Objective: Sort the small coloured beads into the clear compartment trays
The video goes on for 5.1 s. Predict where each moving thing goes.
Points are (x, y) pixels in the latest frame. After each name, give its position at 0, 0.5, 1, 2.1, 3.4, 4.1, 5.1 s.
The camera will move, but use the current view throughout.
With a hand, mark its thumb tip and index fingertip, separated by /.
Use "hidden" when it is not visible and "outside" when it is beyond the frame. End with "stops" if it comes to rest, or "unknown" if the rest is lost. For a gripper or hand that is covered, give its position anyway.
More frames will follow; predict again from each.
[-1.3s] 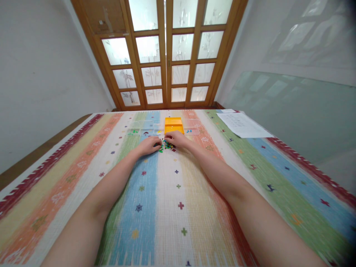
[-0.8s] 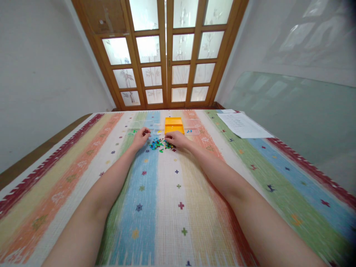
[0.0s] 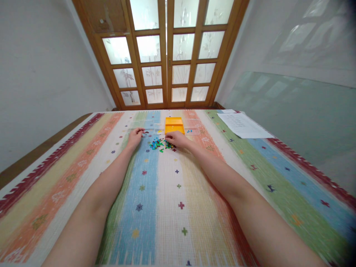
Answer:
small green bead: hidden hidden (162, 146) (133, 130) hidden hidden hidden
small dark bead: hidden hidden hidden hidden hidden (153, 141) (142, 130)
left hand: (143, 132)/(145, 130) (161, 152)/(161, 152) (161, 148)/(163, 148) (133, 131)/(134, 128) (150, 144)/(152, 143) (153, 143)/(153, 143) (143, 131)/(144, 131)

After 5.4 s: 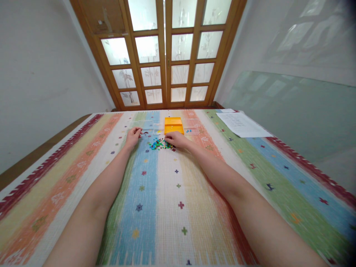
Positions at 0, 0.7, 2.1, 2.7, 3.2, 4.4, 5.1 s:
small dark bead: hidden hidden (151, 143) (145, 133) (141, 131) hidden hidden
left hand: (141, 130)/(142, 130) (150, 142)/(151, 142) (150, 145)/(152, 145) (145, 136)/(145, 135) (142, 132)/(142, 130) (143, 132)/(143, 127) (153, 148)/(153, 147)

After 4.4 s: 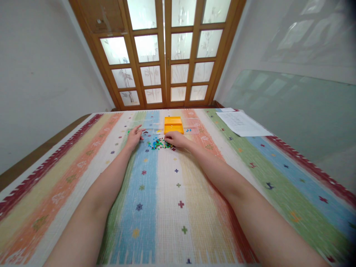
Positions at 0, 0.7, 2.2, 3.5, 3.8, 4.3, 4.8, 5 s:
small dark bead: hidden (153, 145) (143, 130) hidden hidden hidden hidden hidden
left hand: (143, 132)/(143, 126) (153, 148)/(153, 147) (144, 130)/(144, 131) (149, 143)/(151, 142) (148, 141)/(150, 141) (146, 142)/(149, 140) (146, 140)/(147, 138) (143, 137)/(144, 136)
right hand: (166, 140)/(166, 143) (166, 140)/(166, 143) (166, 140)/(166, 143) (163, 139)/(162, 140) (158, 147)/(154, 146) (155, 148)/(151, 147) (157, 143)/(156, 145) (158, 142)/(160, 144)

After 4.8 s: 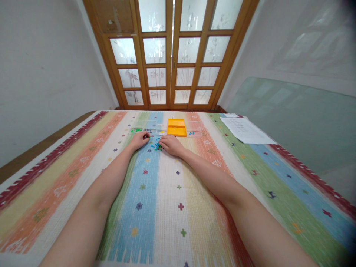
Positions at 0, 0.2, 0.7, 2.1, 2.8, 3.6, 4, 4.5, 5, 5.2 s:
small green bead: (149, 137) (146, 135) (135, 129) hidden hidden hidden hidden hidden hidden hidden
small blue bead: (160, 142) (161, 142) (164, 141) (190, 129) hidden hidden hidden hidden hidden hidden
left hand: (149, 140)/(150, 138) (146, 137)/(147, 136) (136, 131)/(136, 129) (151, 137)/(154, 136) (169, 145)/(172, 141) (163, 143)/(165, 141) (162, 143)/(164, 140) (163, 144)/(165, 142) stops
right hand: (159, 144)/(159, 145) (161, 143)/(162, 145) (163, 142)/(164, 143) (193, 129)/(191, 128) (183, 130)/(181, 129) (168, 141)/(166, 142) (167, 141)/(165, 143) (167, 142)/(166, 143) (170, 137)/(168, 138) (176, 132)/(173, 130)

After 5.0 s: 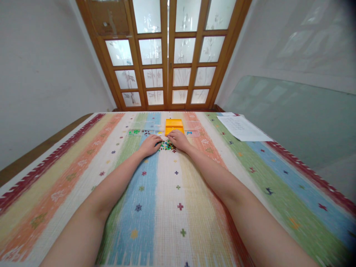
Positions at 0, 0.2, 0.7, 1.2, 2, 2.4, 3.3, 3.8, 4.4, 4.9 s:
left hand: (161, 145)/(165, 142) (162, 145)/(166, 143) (164, 146)/(167, 143) (159, 142)/(161, 140) (158, 142)/(160, 141) (158, 142)/(160, 141) (158, 143)/(161, 142) (157, 139)/(160, 138) (144, 131)/(146, 128) (155, 140)/(158, 140)
right hand: (168, 137)/(166, 138) (174, 132)/(170, 131) (174, 133)/(171, 131) (165, 141)/(162, 143) (164, 142)/(163, 144) (164, 140)/(161, 140) (172, 133)/(170, 132) (172, 133)/(169, 133) stops

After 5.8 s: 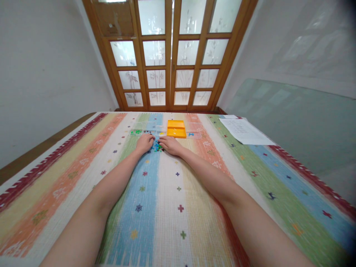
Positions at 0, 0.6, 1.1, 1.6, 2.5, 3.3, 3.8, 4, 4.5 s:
small blue bead: hidden (159, 142) (161, 142) (167, 136) (191, 131) hidden hidden hidden hidden
small green bead: hidden hidden hidden hidden (156, 141) (139, 132) hidden hidden hidden
left hand: (153, 139)/(155, 140) (153, 140)/(156, 141) (155, 140)/(157, 141) (156, 142)/(160, 144) (157, 142)/(161, 142) (138, 130)/(140, 129) (137, 131)/(138, 129) (146, 134)/(149, 134) (159, 143)/(160, 144)
right hand: (160, 144)/(157, 142) (159, 143)/(159, 144) (160, 142)/(160, 144) (168, 134)/(165, 133) (194, 127)/(191, 130) (189, 129)/(186, 132) (180, 132)/(178, 136) (175, 135)/(175, 139) (165, 141)/(165, 142)

